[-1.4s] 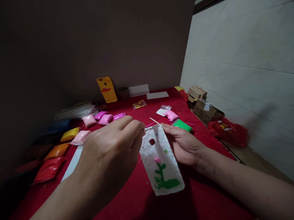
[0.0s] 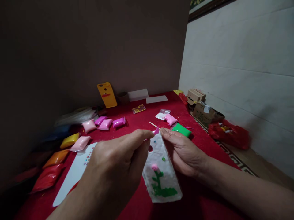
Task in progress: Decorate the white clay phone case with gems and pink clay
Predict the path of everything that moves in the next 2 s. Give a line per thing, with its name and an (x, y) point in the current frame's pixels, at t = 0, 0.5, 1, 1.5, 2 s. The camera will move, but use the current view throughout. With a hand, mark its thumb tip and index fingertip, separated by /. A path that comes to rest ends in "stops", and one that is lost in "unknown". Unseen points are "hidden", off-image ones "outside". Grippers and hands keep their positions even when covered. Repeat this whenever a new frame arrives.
white clay phone case with flower: (159, 167) (160, 167) (160, 167) (158, 162) (152, 162)
pink plastic sculpting tool: (155, 133) (158, 137) (158, 136) (122, 147) (127, 166)
left hand: (146, 144)/(155, 144) (147, 146)/(156, 149) (148, 145)/(155, 150) (112, 163)/(120, 155) (120, 191)/(131, 176)
right hand: (157, 130)/(161, 135) (158, 129)/(163, 136) (158, 129)/(163, 136) (158, 128)/(153, 130) (155, 133)/(151, 135)

